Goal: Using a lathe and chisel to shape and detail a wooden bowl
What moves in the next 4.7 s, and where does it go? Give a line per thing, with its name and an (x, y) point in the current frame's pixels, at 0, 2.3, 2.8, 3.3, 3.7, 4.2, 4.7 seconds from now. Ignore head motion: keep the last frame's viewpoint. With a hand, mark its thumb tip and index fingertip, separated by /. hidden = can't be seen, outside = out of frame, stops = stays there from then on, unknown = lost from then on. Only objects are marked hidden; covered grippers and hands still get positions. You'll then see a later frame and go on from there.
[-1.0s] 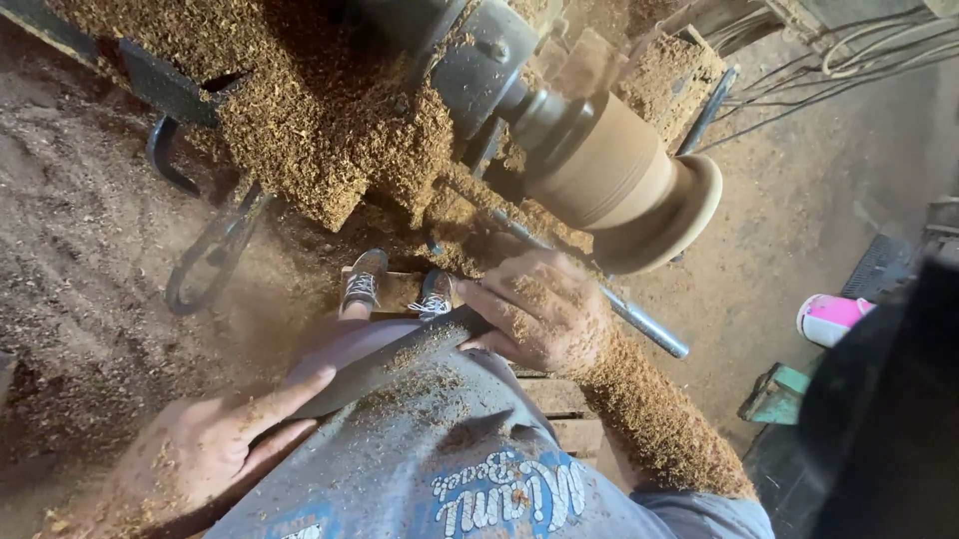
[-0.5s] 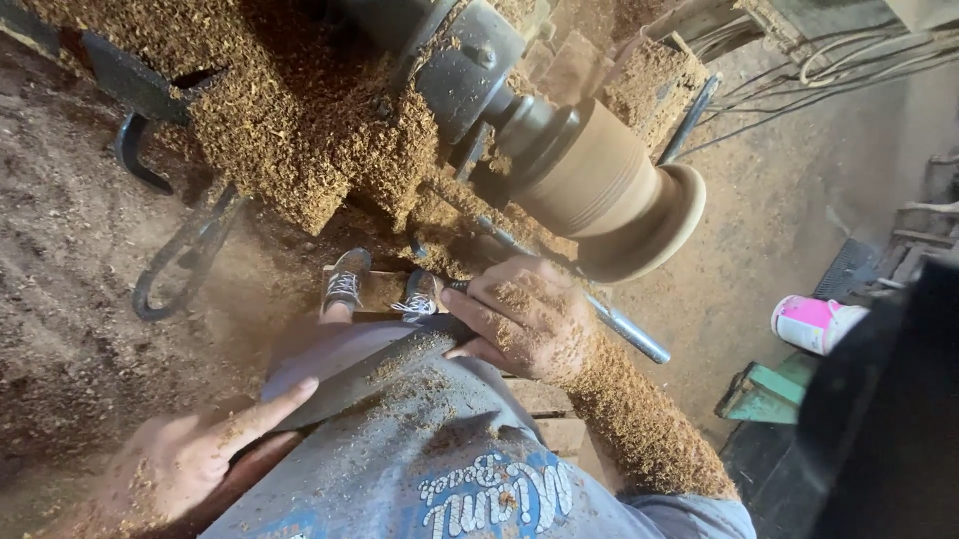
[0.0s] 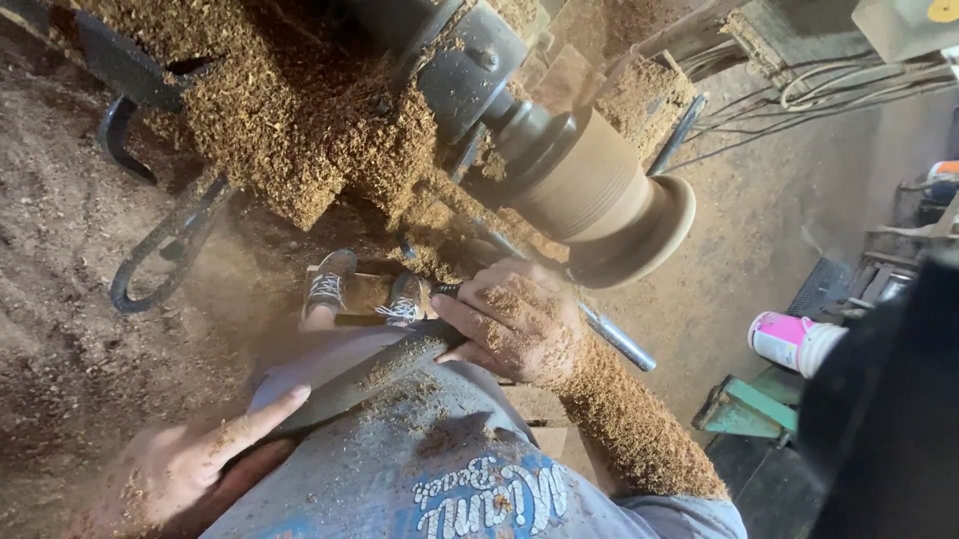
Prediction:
left hand: (248, 456)/(290, 390) (262, 423)/(311, 410) (268, 455)/(297, 391) (200, 395)/(296, 403) (247, 416)/(310, 402) (249, 452)/(305, 412) (268, 450)/(296, 383)
right hand: (514, 264)/(512, 298) (527, 310)/(527, 316) (434, 336)/(425, 278) (555, 231)/(530, 288) (545, 243)/(518, 296) (477, 335)/(462, 298) (500, 324)/(525, 353)

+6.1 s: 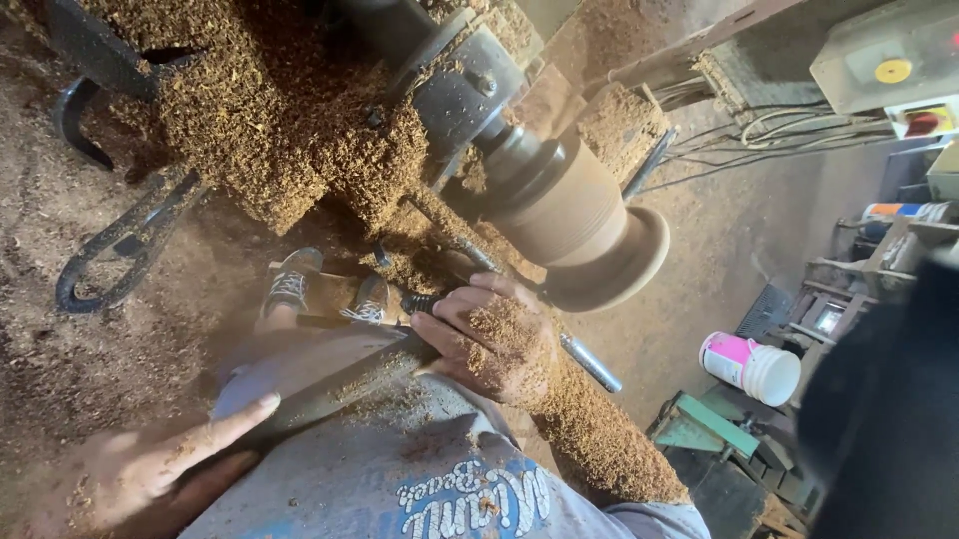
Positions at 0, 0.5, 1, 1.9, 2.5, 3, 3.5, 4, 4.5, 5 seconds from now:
long dark-handled turning chisel: (357, 383) (354, 387) (353, 372) (346, 375) (347, 357) (350, 354) (350, 348) (350, 345) (348, 341) (348, 324)
left hand: (189, 427)/(268, 412) (201, 460)/(259, 414) (224, 455)/(259, 392) (169, 457)/(246, 393) (222, 429)/(253, 363) (159, 428)/(243, 391) (199, 391)/(240, 345) (201, 412)/(248, 356) (211, 409)/(249, 351) (211, 390)/(257, 329)
right hand: (516, 283)/(494, 325) (495, 298)/(495, 304) (514, 292)/(510, 296) (493, 269)/(491, 304) (512, 295)/(505, 300) (512, 285)/(519, 311) (518, 290)/(518, 316) (519, 288)/(515, 306) (515, 241)/(498, 307) (502, 237)/(484, 294)

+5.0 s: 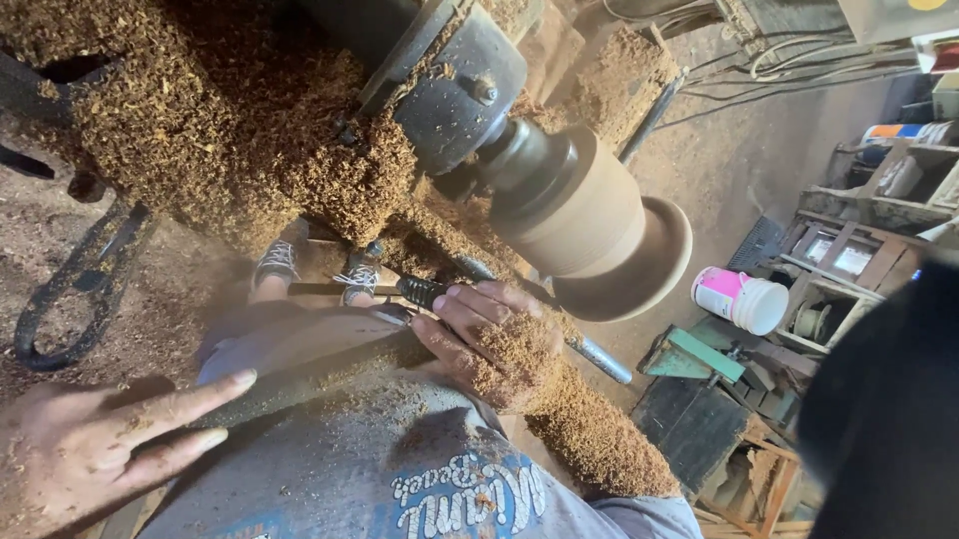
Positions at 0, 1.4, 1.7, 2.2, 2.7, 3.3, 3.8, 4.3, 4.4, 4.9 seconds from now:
long dark-handled turning chisel: (343, 368) (347, 355) (345, 358) (344, 362) (341, 356) (339, 350) (335, 353) (331, 354) (331, 352) (299, 343)
left hand: (205, 441)/(243, 377) (208, 428)/(243, 364) (202, 445)/(240, 367) (182, 433)/(233, 361) (202, 420)/(239, 349) (193, 416)/(240, 344) (195, 410)/(240, 344) (131, 405)/(220, 389) (170, 419)/(235, 346) (149, 418)/(175, 317)
right hand: (507, 259)/(491, 326) (515, 316)/(520, 303) (487, 286)/(508, 312) (486, 281)/(469, 298) (497, 279)/(503, 318) (492, 269)/(500, 324) (377, 373)/(416, 313) (399, 350)/(409, 317) (418, 336)/(408, 319) (440, 347)/(416, 309)

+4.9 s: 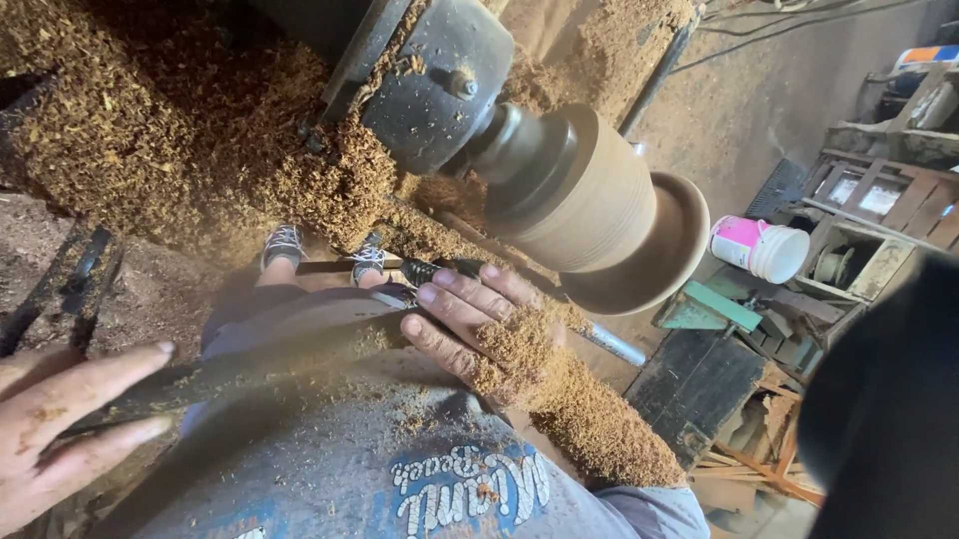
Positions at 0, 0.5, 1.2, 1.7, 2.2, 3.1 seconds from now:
long dark-handled turning chisel: (292, 355) (287, 342) (290, 333) (292, 375) (320, 495) (392, 363)
left hand: (152, 435)/(163, 334) (129, 421)/(151, 305) (123, 406)/(163, 300) (151, 455)/(144, 366) outside/(200, 503) (356, 418)/(352, 370)
right hand: (439, 353)/(410, 316) (427, 327)/(414, 310) (432, 321)/(418, 304) (465, 433)/(422, 335) (435, 491)/(421, 468) outside

